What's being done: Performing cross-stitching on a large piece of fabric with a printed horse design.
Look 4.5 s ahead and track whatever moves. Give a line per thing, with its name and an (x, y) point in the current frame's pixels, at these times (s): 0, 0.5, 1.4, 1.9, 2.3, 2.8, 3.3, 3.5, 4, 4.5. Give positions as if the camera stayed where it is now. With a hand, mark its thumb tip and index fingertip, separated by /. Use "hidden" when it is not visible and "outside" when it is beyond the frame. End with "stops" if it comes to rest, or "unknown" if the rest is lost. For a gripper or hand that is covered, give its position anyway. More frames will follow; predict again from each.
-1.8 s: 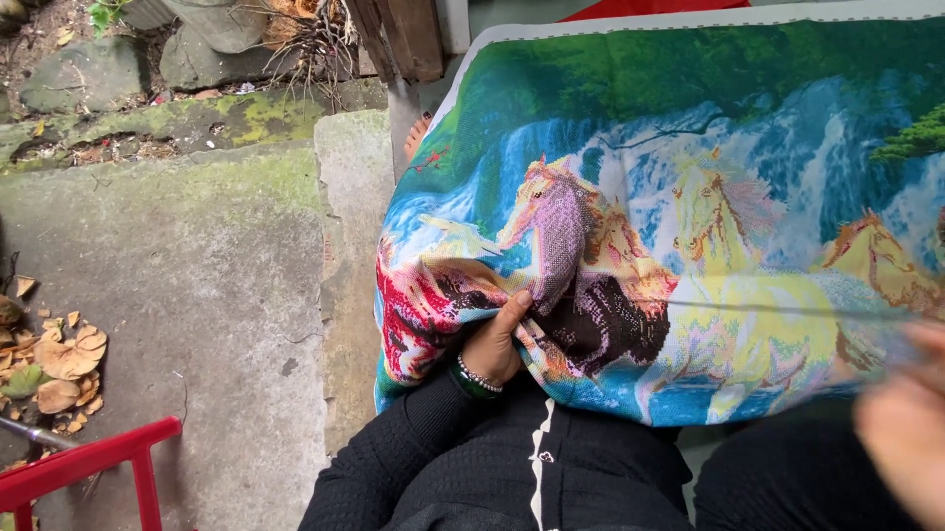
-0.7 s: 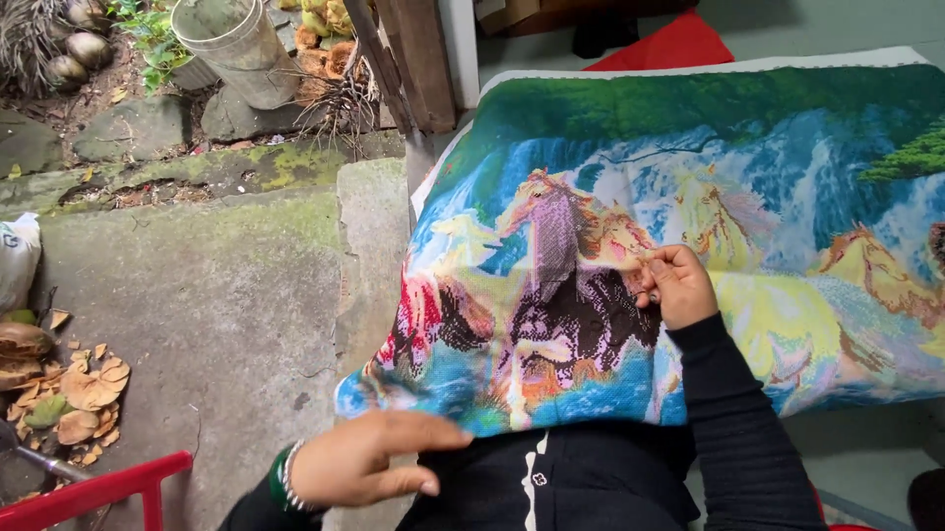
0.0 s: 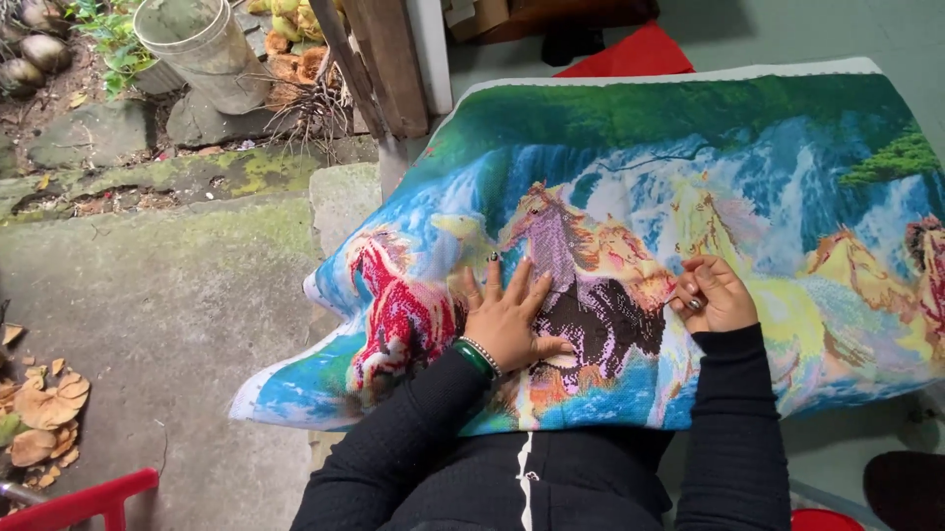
horse-print cross-stitch fabric: (644, 242) (639, 241) (642, 249) (645, 244) (643, 250) (641, 248) (638, 245) (641, 246) (650, 241) (674, 228)
needle with dark thread: (682, 286) (703, 280) (708, 285) (708, 285) (710, 287) (829, 345) (601, 323) (545, 328) (544, 325) (538, 374)
left hand: (577, 351)/(543, 274) (512, 298)/(505, 264) (551, 346)/(536, 285) (555, 342)/(519, 277) (552, 338)/(524, 279) (553, 334)/(526, 276) (425, 479)/(396, 499) (433, 463)/(408, 449) (543, 321)/(539, 316) (553, 281)/(561, 278)
right hand: (698, 263)/(688, 261) (746, 259)/(740, 256) (746, 260)/(729, 264) (737, 264)/(729, 260) (742, 266)/(735, 261) (899, 343)/(890, 336) (621, 318)/(611, 315) (552, 329)/(547, 334) (565, 319)/(552, 323) (547, 371)/(538, 378)

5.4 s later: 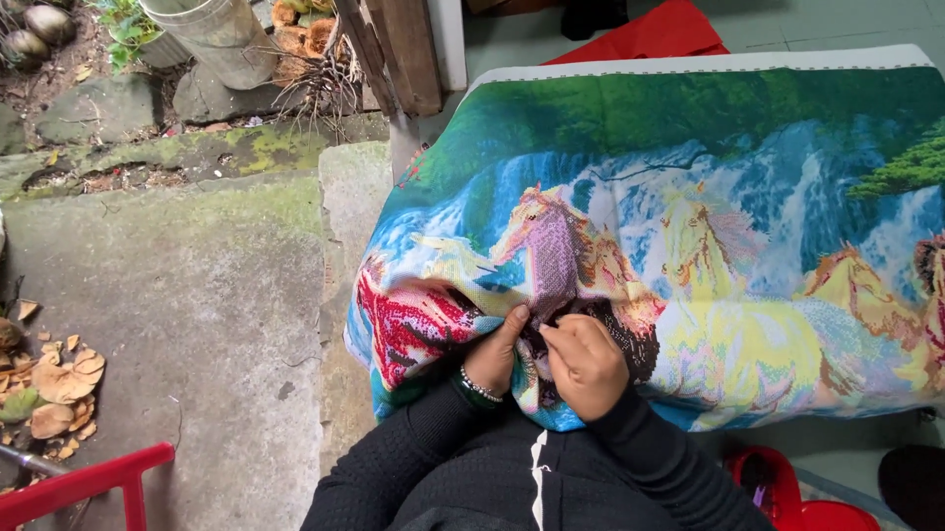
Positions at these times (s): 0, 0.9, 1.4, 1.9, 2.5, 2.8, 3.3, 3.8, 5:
needle with dark thread: (540, 326) (548, 314) (544, 313) (545, 314) (547, 314) (546, 312) (592, 301) hidden (546, 315)
left hand: (544, 291)/(526, 277) (546, 298)/(531, 282) (543, 297)/(529, 279) (547, 300)/(538, 287) (546, 306)/(540, 290) (547, 309)/(540, 291) (528, 306)/(534, 287) (535, 297)/(523, 288) (532, 299)/(525, 284)
right hand: (549, 333)/(542, 328) (560, 320)/(552, 317) (557, 317)/(550, 313) (560, 309)/(552, 312) (558, 309)/(554, 312) (552, 316)/(550, 310) (650, 272)/(654, 273) (899, 341)/(891, 318) (556, 319)/(552, 315)

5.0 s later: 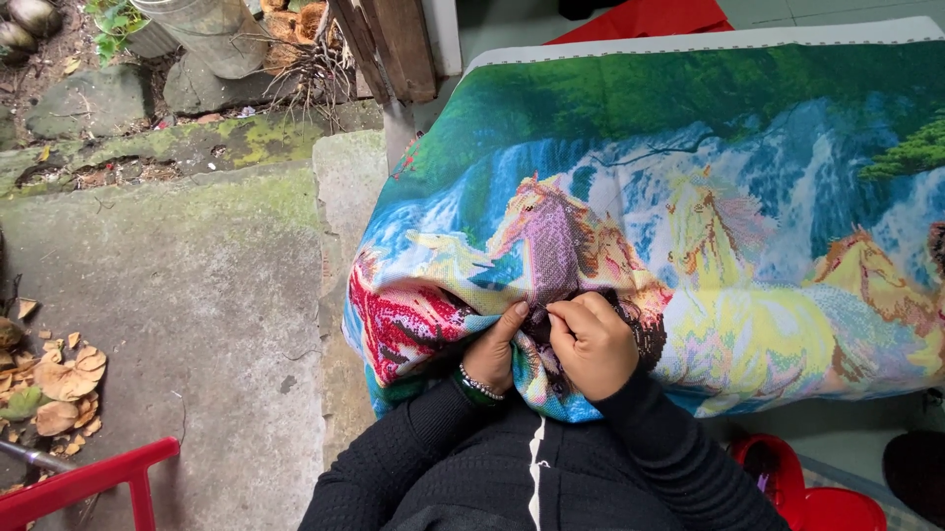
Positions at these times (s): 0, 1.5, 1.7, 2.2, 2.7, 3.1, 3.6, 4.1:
needle with dark thread: (545, 308) (546, 309) (546, 299) (627, 277) (898, 151) (549, 307) stops
left hand: (530, 292)/(523, 276) (539, 297)/(542, 285) (543, 300)/(540, 284) (526, 301)/(531, 274) (526, 289)/(531, 275) (540, 294)/(534, 275) stops
right hand: (555, 312)/(551, 308) (555, 301)/(550, 304) (559, 302)/(551, 294) (708, 248)/(715, 239) (936, 165)/(933, 154) (559, 309)/(552, 302) (557, 303)/(550, 300) (557, 300)/(551, 299)

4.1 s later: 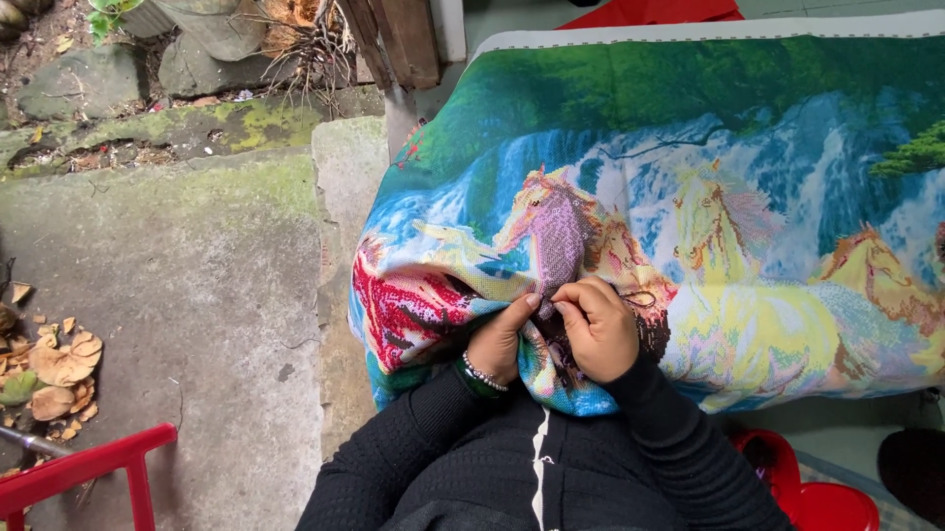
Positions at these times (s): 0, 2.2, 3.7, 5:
needle with dark thread: (548, 301) (906, 308) (548, 301) (933, 320)
right hand: (561, 297)/(556, 296) outside (564, 299)/(553, 297) outside/(940, 318)

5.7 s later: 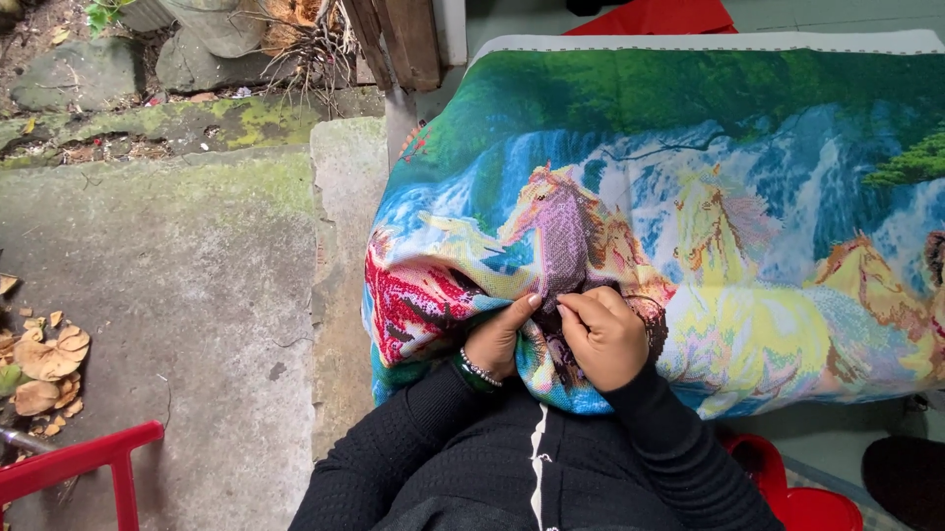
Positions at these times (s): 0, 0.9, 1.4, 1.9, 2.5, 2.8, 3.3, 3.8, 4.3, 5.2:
needle with dark thread: (554, 299) (551, 301) (552, 300) (553, 299) (555, 300) (552, 301) (539, 300) (930, 302) (554, 303) (553, 301)
left hand: (554, 289)/(544, 272) (551, 285)/(547, 272) (554, 286)/(550, 275) (556, 286)/(550, 275) (555, 287)/(554, 281) (556, 290)/(554, 282) (550, 292)/(551, 279) (535, 294)/(545, 271) (551, 290)/(550, 275) (553, 288)/(545, 273)
right hand: (565, 304)/(560, 300) (562, 296)/(555, 297) (563, 293)/(557, 296) (564, 295)/(557, 297) (565, 295)/(558, 297) (560, 295)/(558, 296) (549, 294)/(540, 300) outside/(942, 300) (564, 306)/(558, 298) (563, 298)/(560, 297)

